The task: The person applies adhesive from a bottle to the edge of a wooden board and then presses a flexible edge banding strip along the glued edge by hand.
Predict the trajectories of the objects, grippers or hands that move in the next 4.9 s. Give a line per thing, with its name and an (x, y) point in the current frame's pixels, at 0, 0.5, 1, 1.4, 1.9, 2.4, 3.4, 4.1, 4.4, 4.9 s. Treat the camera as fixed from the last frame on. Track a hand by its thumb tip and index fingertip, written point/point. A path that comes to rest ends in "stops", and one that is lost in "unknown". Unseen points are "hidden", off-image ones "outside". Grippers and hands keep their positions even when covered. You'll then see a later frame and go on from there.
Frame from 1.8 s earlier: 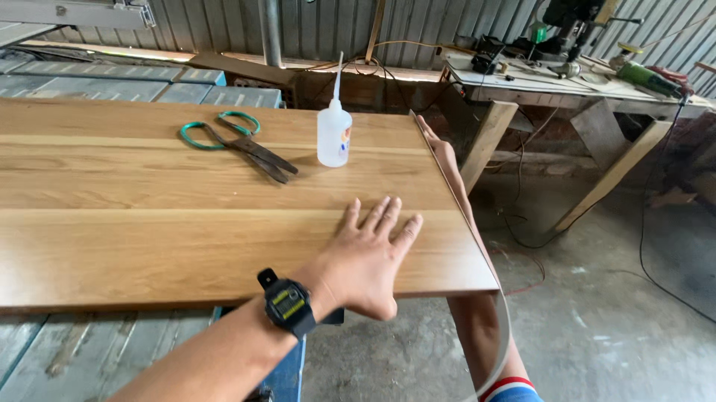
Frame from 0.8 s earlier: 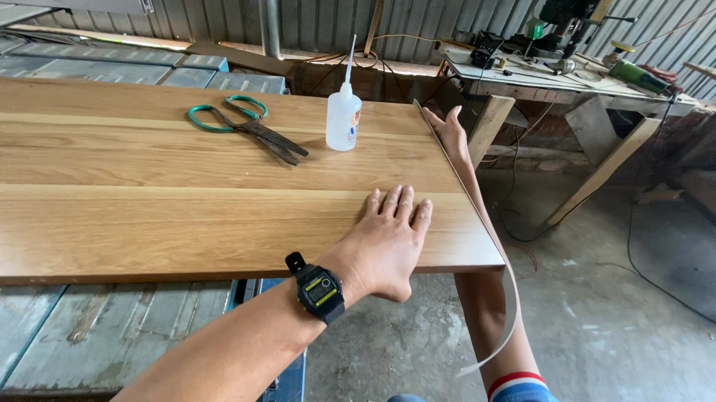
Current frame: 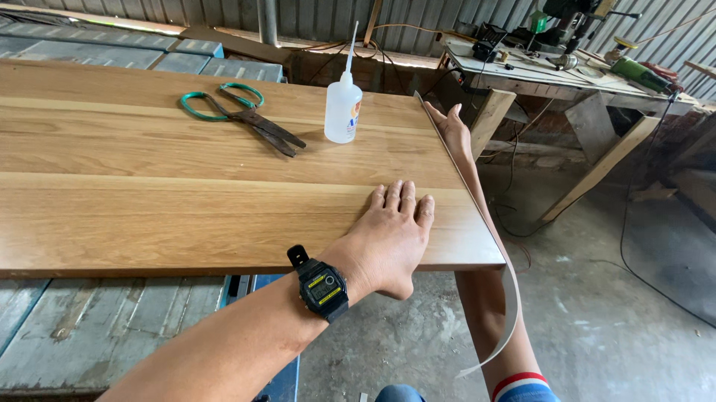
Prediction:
flexible edge banding strip: (492, 236) (489, 234) (489, 232) (485, 231) (487, 234) (488, 237) (497, 245) (479, 230) (475, 231) (475, 241)
left hand: (398, 277)/(428, 205) (402, 275)/(428, 205) (403, 268)/(426, 202) (399, 267)/(427, 203) (399, 267)/(426, 203) (397, 266)/(425, 202) (398, 260)/(427, 200) (406, 260)/(419, 237) (409, 262)/(419, 246) (417, 270)/(429, 242)
right hand: (463, 91)/(417, 90) (467, 102)/(425, 106) (478, 128)/(435, 129) (499, 168)/(454, 164) (505, 177)/(460, 171) (495, 175)/(454, 168) (555, 268)/(494, 244) (494, 168)/(450, 160) (477, 142)/(439, 137) (451, 103)/(422, 104)

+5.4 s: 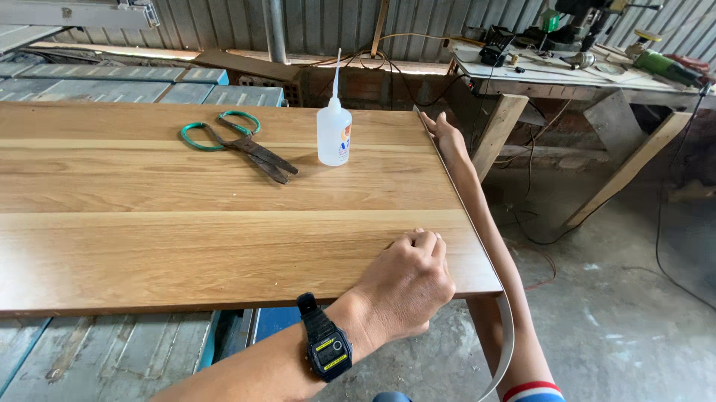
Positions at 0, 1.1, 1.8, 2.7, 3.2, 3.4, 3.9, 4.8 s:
flexible edge banding strip: (489, 261) (489, 257) (488, 257) (475, 252) (469, 255) (469, 256) (475, 257) (477, 254)
left hand: (423, 302)/(428, 276) (422, 298)/(426, 288) (420, 300)/(429, 280) (403, 290)/(416, 278) (403, 286)/(415, 278) (403, 286)/(414, 284) (402, 291)/(415, 283) (407, 290)/(420, 262)
right hand: (442, 108)/(415, 113) (437, 104)/(427, 100) (424, 105)/(404, 119) (439, 92)/(413, 114) (442, 92)/(414, 111) (460, 112)/(427, 102) (432, 91)/(420, 119) (467, 132)/(438, 146)

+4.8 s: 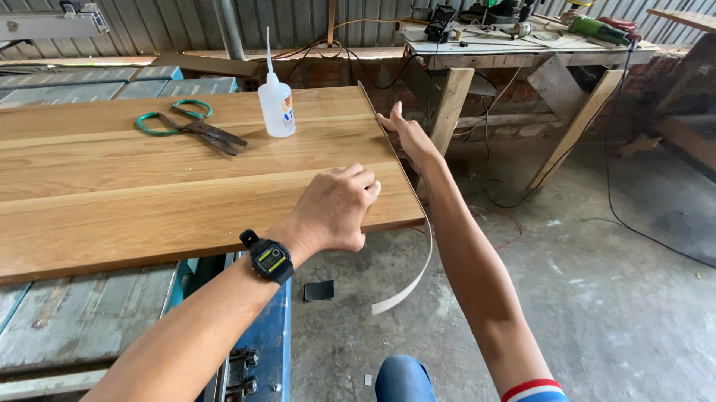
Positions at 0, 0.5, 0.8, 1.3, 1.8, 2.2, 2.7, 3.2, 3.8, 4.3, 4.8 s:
flexible edge banding strip: (420, 203) (419, 195) (417, 197) (409, 195) (409, 192) (413, 192) (418, 192) (419, 192) (421, 193) (418, 194) (419, 201)
left hand: (353, 235)/(362, 210) (336, 167)/(337, 165) (331, 174)/(324, 188) (339, 172)/(334, 176) (349, 171)/(341, 172) (350, 170)/(343, 174) (348, 171)/(344, 175) (347, 172)/(343, 177) (349, 172)/(345, 174) (356, 163)/(363, 165) (407, 179)/(416, 194)
right hand: (393, 94)/(375, 113) (402, 112)/(381, 123) (406, 121)/(386, 130) (412, 134)/(390, 140) (404, 133)/(388, 146) (380, 124)/(384, 133) (380, 125)/(383, 131) (382, 130)/(382, 133) (387, 127)/(380, 133) (414, 155)/(399, 161) (440, 209)/(420, 206)

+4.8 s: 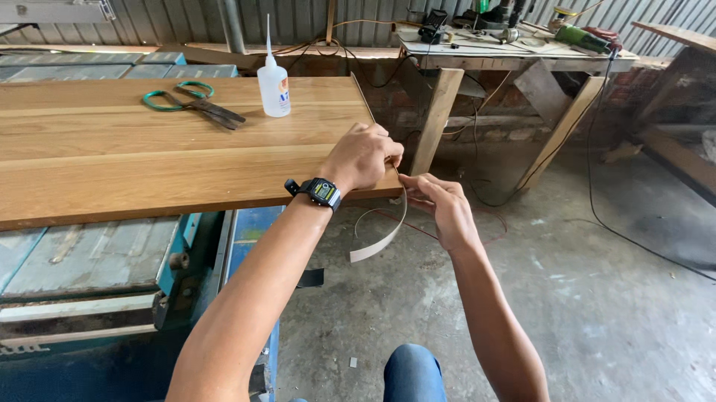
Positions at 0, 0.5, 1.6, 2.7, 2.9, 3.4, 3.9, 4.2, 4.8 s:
flexible edge banding strip: (399, 176) (411, 173) (415, 191) (395, 161) (397, 165) (394, 157) (397, 169) stops
left hand: (389, 157)/(397, 172) (400, 177)/(403, 186) (238, 100)/(243, 118) (339, 80)/(356, 78) (340, 82)/(356, 79) (350, 87)/(367, 68) (348, 80)/(367, 79) stops
right hand: (416, 182)/(400, 181) (382, 162)/(369, 161) (365, 94)/(360, 89) (343, 97)/(351, 70) (347, 102)/(356, 75) (345, 99)/(353, 71) (353, 106)/(358, 82) (356, 111)/(361, 89) (362, 129)/(368, 105)

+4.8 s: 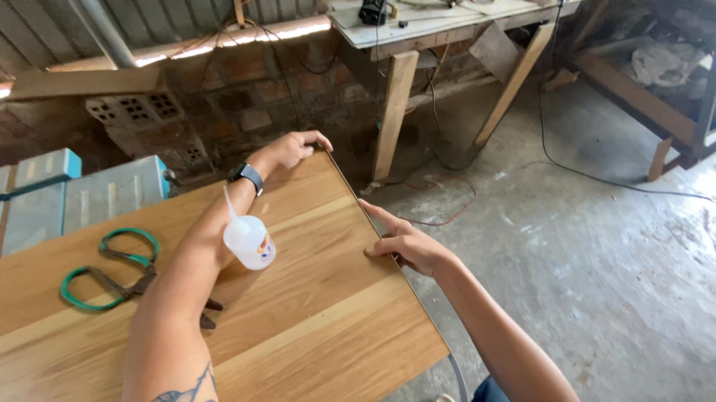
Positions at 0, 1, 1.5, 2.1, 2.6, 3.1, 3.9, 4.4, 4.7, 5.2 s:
flexible edge banding strip: (408, 283) (429, 325) (428, 314) (443, 347) (445, 352) (444, 336) (426, 318) (426, 337) stops
left hand: (321, 155)/(343, 152) (150, 292)/(178, 268) (389, 371)/(431, 318) (408, 356)/(443, 356) (415, 352)/(445, 359) (428, 356)/(448, 341) (414, 344)/(430, 335) (426, 350)/(427, 339) (451, 335)/(440, 307) (424, 344)/(429, 353)
right hand: (368, 257)/(358, 205) (453, 343)/(420, 303) (435, 327)/(398, 333) outside outside (384, 292)/(384, 293) (357, 324)/(380, 271) (341, 349)/(379, 261) (339, 341)/(379, 265) (345, 331)/(375, 277)

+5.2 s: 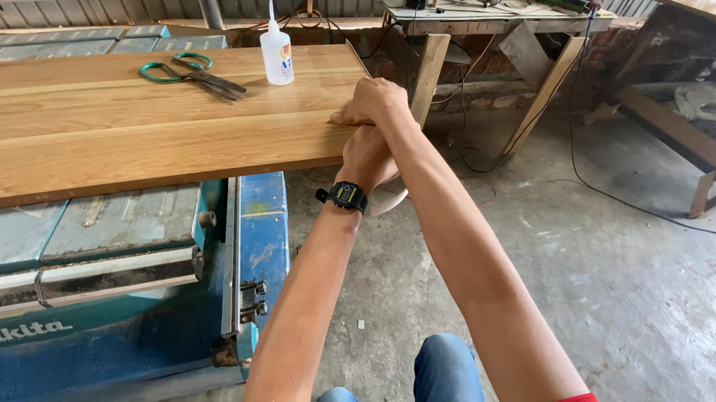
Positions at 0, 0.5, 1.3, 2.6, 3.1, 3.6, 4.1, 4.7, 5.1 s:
flexible edge banding strip: (398, 154) (398, 154) (405, 140) (426, 148) (426, 146) (418, 152) (407, 153) (405, 143) (407, 146)
left hand: (392, 150)/(394, 158) (392, 145)/(396, 160) (270, 130)/(249, 112) (260, 120)/(244, 107) (265, 117)/(244, 106) (262, 121)/(245, 106) (373, 162)/(364, 111) (354, 173)/(407, 133) (353, 170)/(407, 136)
right hand: (329, 125)/(362, 102) (329, 124)/(359, 100) (364, 91)/(355, 95) (340, 37)/(345, 36) (335, 70)/(349, 45) (333, 42)/(332, 48) (327, 46)/(325, 55) (323, 47)/(321, 54) (319, 65)/(332, 40)

